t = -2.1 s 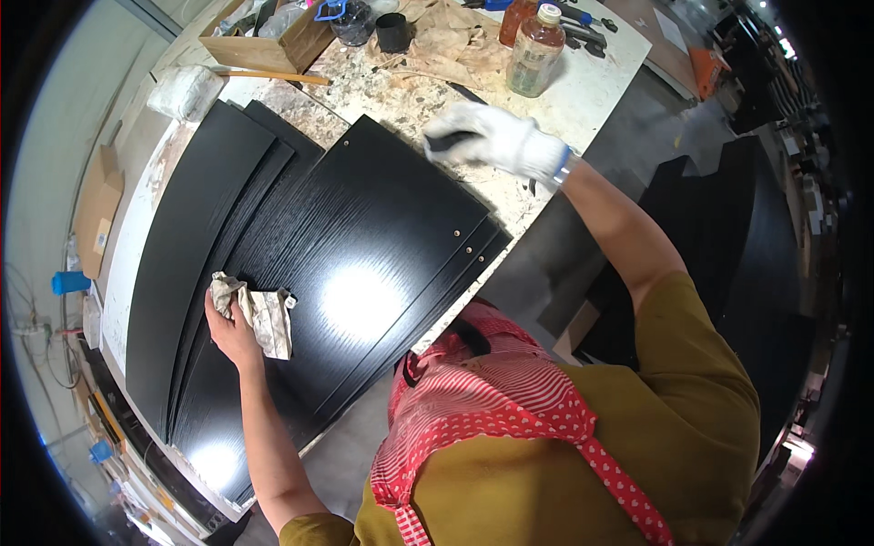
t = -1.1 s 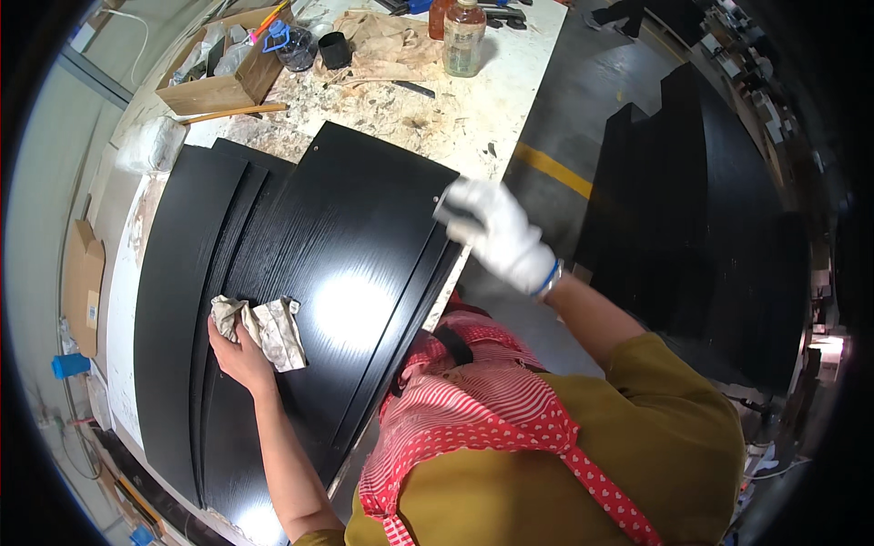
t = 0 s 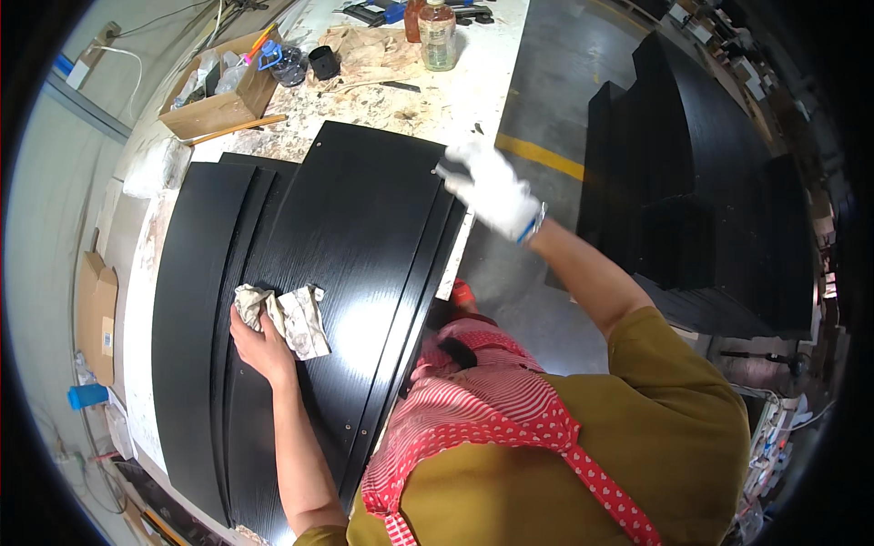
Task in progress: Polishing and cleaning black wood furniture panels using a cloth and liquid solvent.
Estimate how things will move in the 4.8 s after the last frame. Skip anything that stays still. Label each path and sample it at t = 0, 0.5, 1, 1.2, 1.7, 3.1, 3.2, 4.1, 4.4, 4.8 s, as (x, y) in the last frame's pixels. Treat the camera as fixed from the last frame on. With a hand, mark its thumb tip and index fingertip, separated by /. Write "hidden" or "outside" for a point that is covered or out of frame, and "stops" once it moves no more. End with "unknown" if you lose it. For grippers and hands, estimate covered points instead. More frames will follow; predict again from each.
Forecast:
crumpled stained white cloth: (288, 317) (306, 324) (237, 270) stops
small black sponge pad: (452, 168) (458, 179) (423, 99) (398, 77) (367, 81) (338, 76) (338, 75) (322, 51) (330, 48) (336, 61)
left hand: (259, 312)/(232, 304) (283, 319)/(259, 289) (279, 104)/(271, 105) (276, 75)/(269, 80) (304, 79)/(304, 74) (292, 87)/(294, 89) (292, 88)/(294, 90) (290, 76)/(291, 80) (283, 83)/(284, 87) (294, 86)/(296, 88)
right hand: (448, 180)/(453, 154) (449, 189)/(443, 179) (437, 111)/(416, 90) (411, 75)/(397, 80) (378, 74)/(369, 82) (337, 70)/(327, 77) (340, 68)/(328, 74) (317, 55)/(323, 43) (333, 49)/(332, 46) (340, 47)/(331, 56)

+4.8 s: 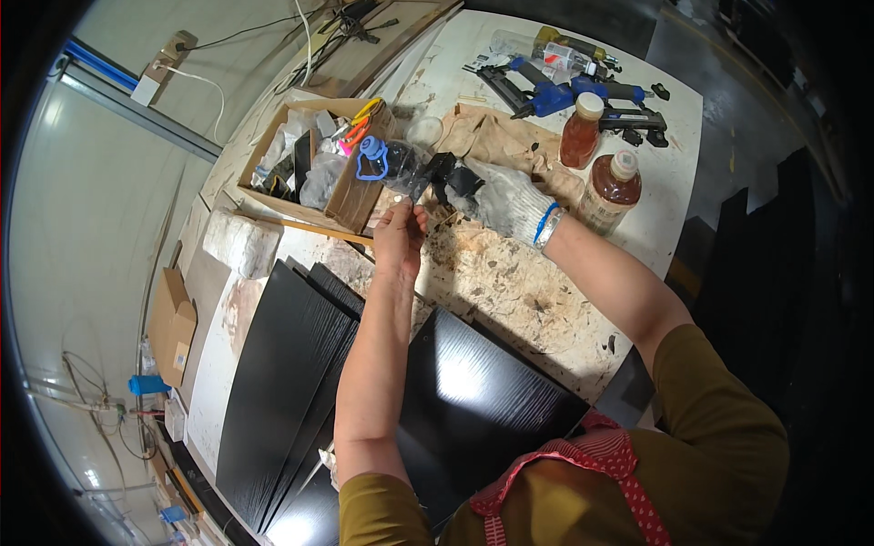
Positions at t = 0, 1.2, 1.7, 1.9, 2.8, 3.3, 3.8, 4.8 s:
crumpled stained white cloth: (328, 461) (328, 461) (328, 461) (328, 461) (328, 461) (381, 482) (386, 497) (359, 500)
small black sponge pad: (463, 182) (465, 164) (449, 169) (462, 163) (480, 284) (462, 299) (605, 393) (574, 428)
left hand: (405, 200)/(409, 203) (407, 189)/(406, 196) (410, 179)/(404, 183) (416, 180)/(408, 182) (325, 422)/(309, 408) (366, 448)/(341, 436) (352, 451)/(340, 439) (329, 454)/(316, 442)
right hand: (471, 159)/(458, 173) (462, 158)/(466, 160) (458, 172)/(456, 166) (458, 157)/(457, 147) (485, 301)/(465, 267) (482, 307)/(446, 292) (610, 411)/(598, 377) (561, 443)/(574, 420)

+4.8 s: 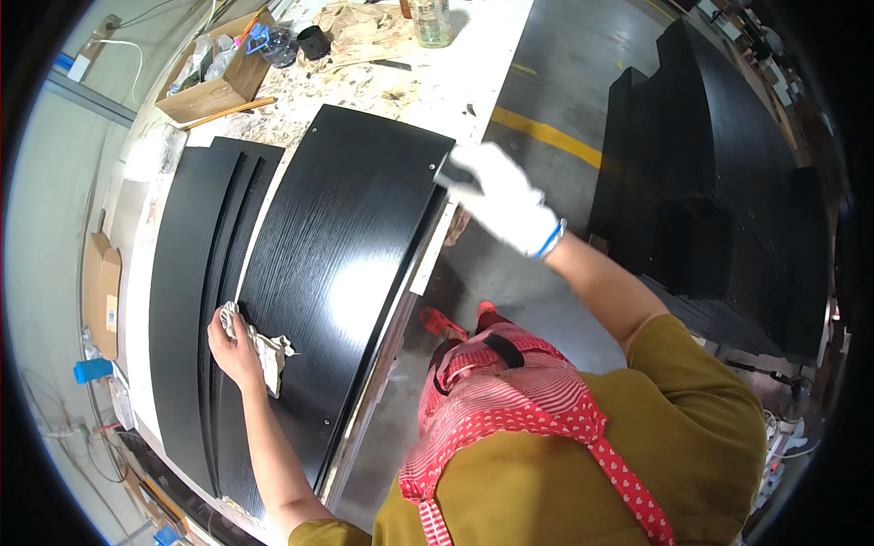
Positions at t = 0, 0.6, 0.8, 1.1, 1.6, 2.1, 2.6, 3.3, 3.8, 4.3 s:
crumpled stained white cloth: (262, 349) (262, 345) (263, 347) (261, 347) (239, 452) (237, 469) (237, 471) (237, 465) (239, 477) (245, 473)
small black sponge pad: (455, 173) (382, 319) (401, 261) (361, 368) (363, 367) (358, 390) (332, 458) (300, 539) (202, 491) (286, 533)
left hand: (234, 316)/(221, 308) (233, 311)/(220, 304) (233, 307)/(220, 301) (232, 303)/(219, 295) (228, 427)/(211, 411) (248, 464)/(219, 440) (251, 455)/(222, 433) (257, 448)/(226, 425) (260, 457)/(230, 444) (280, 462)/(257, 449)
right hand: (451, 199)/(450, 162) (394, 326)/(386, 302) (406, 283)/(400, 251) (372, 383)/(360, 360) (367, 384)/(363, 358) (359, 406)/(355, 382) (335, 464)/(321, 452) outside/(301, 541) (216, 501)/(196, 482) (291, 529)/(293, 532)

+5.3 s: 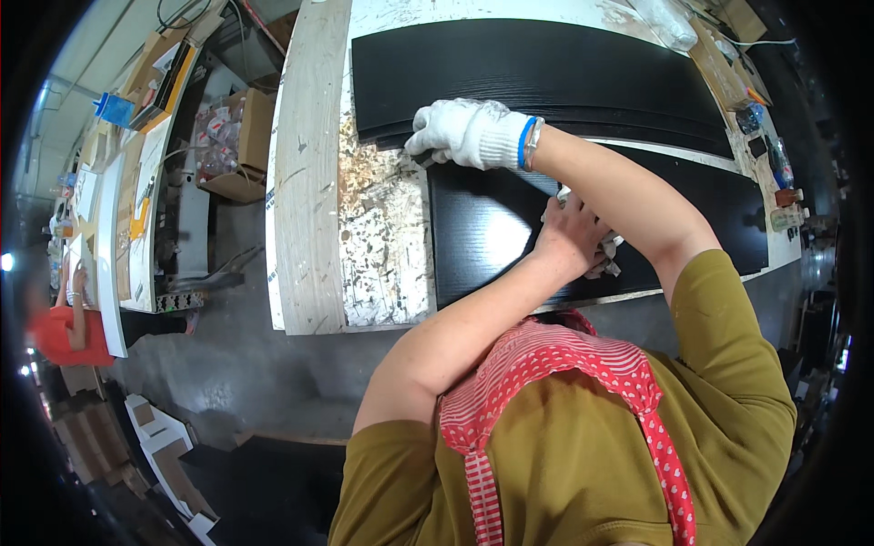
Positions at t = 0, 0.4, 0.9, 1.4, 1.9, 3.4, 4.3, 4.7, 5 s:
crumpled stained white cloth: (594, 243) (594, 246) (572, 262) (575, 244) (544, 242) (628, 176) (354, 276) (373, 316) (389, 154)
small black sponge pad: (417, 156) (428, 126) (443, 129) (577, 133) (691, 154) (731, 195) (733, 194) (732, 196) (715, 175)
left hand: (596, 258)/(605, 217) (599, 261)/(602, 220) (594, 261)/(599, 224) (563, 278)/(589, 231) (529, 276)/(550, 224) (626, 197)/(633, 166) (370, 256)/(346, 248) (375, 309)/(363, 292) (387, 163)/(377, 139)
right hand: (438, 150)/(416, 145) (448, 130)/(432, 120) (443, 137)/(451, 127) (576, 137)/(581, 134) (696, 164)/(691, 160) (739, 191)/(736, 181) stops

